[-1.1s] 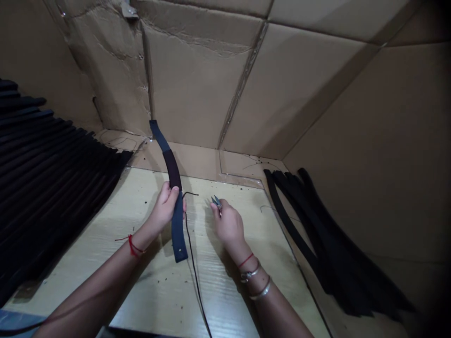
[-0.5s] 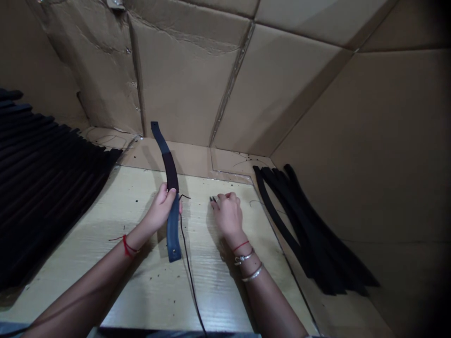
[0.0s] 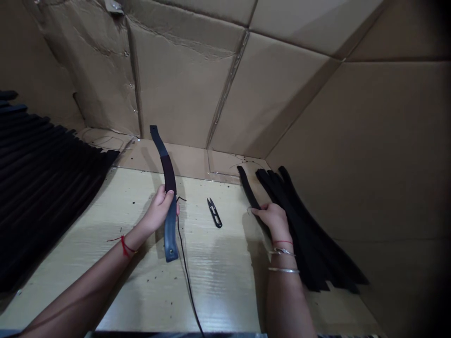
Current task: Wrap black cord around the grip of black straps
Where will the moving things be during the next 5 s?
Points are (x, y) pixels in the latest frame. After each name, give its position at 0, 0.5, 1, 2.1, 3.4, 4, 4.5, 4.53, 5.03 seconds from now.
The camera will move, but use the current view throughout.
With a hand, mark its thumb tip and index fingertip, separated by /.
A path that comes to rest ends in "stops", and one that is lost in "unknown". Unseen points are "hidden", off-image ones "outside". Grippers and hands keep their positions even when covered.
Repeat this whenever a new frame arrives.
black curved strap: (170, 186) (170, 186) (164, 177) (177, 181) (187, 190) (182, 186) stops
black curved strap: (259, 213) (215, 212) (184, 221) (183, 216) stops
black thread snips: (214, 213) (214, 213) (214, 213) (190, 216) (198, 216) (195, 219) stops
black cord: (185, 268) (187, 269) (186, 284) (185, 281) (188, 287) stops
left hand: (177, 189)/(172, 194) (177, 189)/(171, 193) (172, 187)/(166, 190) (182, 199)/(182, 200) (191, 211)/(190, 214) (189, 211)/(186, 200) stops
right hand: (252, 209)/(257, 210) (216, 189)/(218, 197) (182, 204)/(186, 203) (186, 219)/(190, 224) (191, 214)/(197, 222) (189, 218)/(196, 225) stops

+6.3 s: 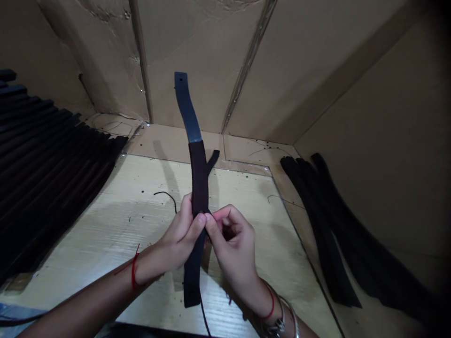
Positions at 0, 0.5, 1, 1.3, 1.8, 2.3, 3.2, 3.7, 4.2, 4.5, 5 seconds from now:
black curved strap: (200, 186) (176, 176) outside hidden hidden hidden hidden hidden hidden hidden hidden
black curved strap: (211, 164) (211, 164) (211, 164) (211, 164) (211, 164) (211, 164) (211, 164) (196, 204) (178, 175) (174, 191) hidden
black thread snips: (211, 217) (199, 214) (212, 208) (210, 203) (208, 201) (215, 197) (254, 202) stops
black cord: (204, 315) (204, 315) (204, 315) (204, 315) (204, 315) (204, 315) (190, 270) outside hidden hidden hidden
left hand: (204, 211)/(204, 199) (182, 172)/(182, 184) outside/(31, 143) unknown
right hand: (205, 213)/(211, 225) (200, 211)/(204, 220) (209, 196)/(216, 202) (208, 196)/(214, 198) (207, 197)/(212, 200) (214, 192)/(218, 197) (211, 195)/(213, 185) (188, 212)/(186, 223) outside (296, 142)/(270, 160) (394, 124)/(328, 129)

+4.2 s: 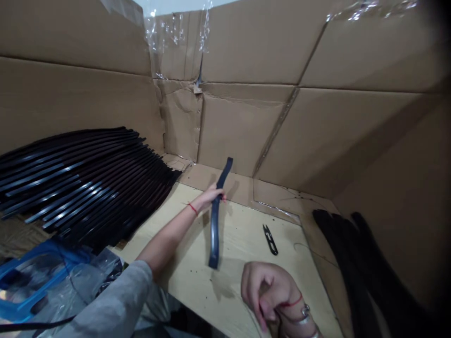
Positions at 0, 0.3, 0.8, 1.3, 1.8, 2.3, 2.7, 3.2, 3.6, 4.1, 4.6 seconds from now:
black curved strap: (216, 205) (220, 209) (240, 208) (225, 205) (170, 177) (212, 211) (237, 219) (233, 223) (234, 223) (233, 215) (238, 215)
black cord: (253, 276) (288, 267) (304, 245) (282, 239) (278, 265) (268, 253) (289, 263) (280, 248) stops
left hand: (231, 188)/(231, 191) (233, 181)/(246, 195) (248, 188)/(263, 205) (231, 181)/(237, 190) (151, 166)/(167, 174) (234, 170)/(238, 182) (257, 199)/(261, 199) (252, 195)/(264, 216) (256, 204)/(259, 219) (252, 195)/(251, 199) (256, 200)/(258, 219)
right hand: (260, 306)/(259, 322) (276, 199)/(268, 205) (302, 199)/(286, 196) (272, 195)/(265, 192) (237, 226)/(239, 235) (272, 181)/(280, 202) (290, 183)/(288, 193) (265, 200)/(261, 204) (268, 200)/(256, 205) (260, 199)/(262, 206) (255, 202)/(265, 200)

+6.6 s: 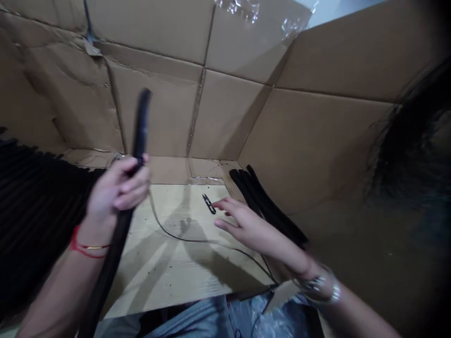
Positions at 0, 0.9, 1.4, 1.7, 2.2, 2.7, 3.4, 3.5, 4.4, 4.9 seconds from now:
black curved strap: (127, 207) (150, 216) (145, 213) (148, 212) (159, 222) (185, 252) (146, 223) (141, 220) (148, 217) (144, 214)
black cord: (208, 241) (179, 230) (191, 219) (187, 225) (195, 228) (221, 215) (198, 233) (204, 223) (183, 232) (179, 229)
left hand: (138, 166)/(143, 163) (162, 191)/(165, 202) (157, 186)/(161, 190) (161, 190)/(165, 196) (172, 203)/(182, 208) (199, 235)/(200, 240) (159, 190)/(159, 196) (154, 186)/(155, 193) (161, 188)/(159, 189) (156, 187)/(159, 186)
right hand: (214, 220)/(209, 207) (162, 194)/(157, 193) (169, 180)/(174, 189) (160, 193)/(165, 197) (165, 198)/(169, 196) (204, 176)/(209, 177) (170, 202)/(173, 204) (176, 198)/(176, 199) (158, 188)/(157, 192) (156, 186)/(150, 190)

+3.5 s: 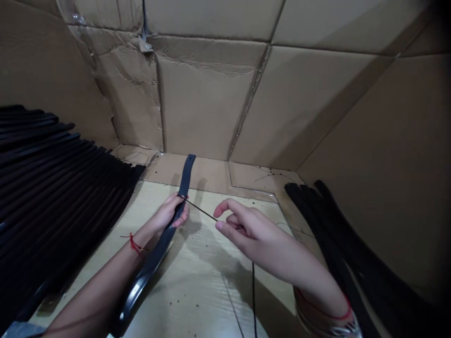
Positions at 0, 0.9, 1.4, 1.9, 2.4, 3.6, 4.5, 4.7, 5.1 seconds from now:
black curved strap: (168, 235) (176, 235) (171, 235) (176, 235) (179, 230) (184, 241) (186, 223) (188, 223) (189, 222)
black cord: (253, 272) (218, 274) (214, 272) (210, 269) (218, 268) (225, 272) (228, 282) stops
left hand: (187, 196)/(188, 204) (195, 202)/(193, 201) (190, 201)/(192, 200) (191, 206)/(198, 224) (197, 203)/(198, 216) (196, 200)/(203, 220) (195, 204)/(195, 206) (194, 204)/(197, 209) (194, 206)/(196, 212)
right hand: (214, 223)/(214, 224) (191, 202)/(189, 207) (190, 202)/(182, 203) (189, 209)/(186, 208) (192, 197)/(197, 203) (198, 198)/(203, 208) (201, 196)/(203, 205) (202, 196)/(205, 204) (203, 195)/(208, 204)

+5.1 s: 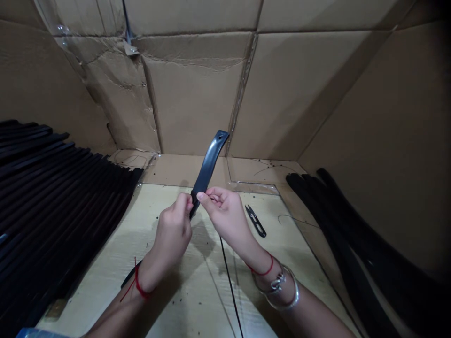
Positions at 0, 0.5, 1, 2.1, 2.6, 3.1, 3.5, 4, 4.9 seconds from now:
black curved strap: (185, 221) (184, 214) (182, 212) (200, 215) (217, 210) (216, 224) (219, 224) (211, 202) (216, 205)
black cord: (228, 277) (229, 270) (230, 271) (243, 261) (262, 258) (265, 270) (264, 269) (254, 270) (261, 275)
left hand: (190, 204)/(192, 210) (197, 204)/(200, 202) (194, 203)/(196, 199) (204, 178)/(207, 195) (229, 175)/(238, 193) (226, 180)/(241, 207) (228, 183)/(247, 231) (223, 188)/(220, 211) (238, 192)/(241, 200)
right hand: (197, 192)/(202, 201) (197, 188)/(201, 197) (199, 191)/(198, 199) (223, 179)/(217, 186) (236, 174)/(235, 173) (246, 182)/(243, 184) (241, 180)/(221, 181) (231, 180)/(230, 194) (236, 180)/(228, 177)

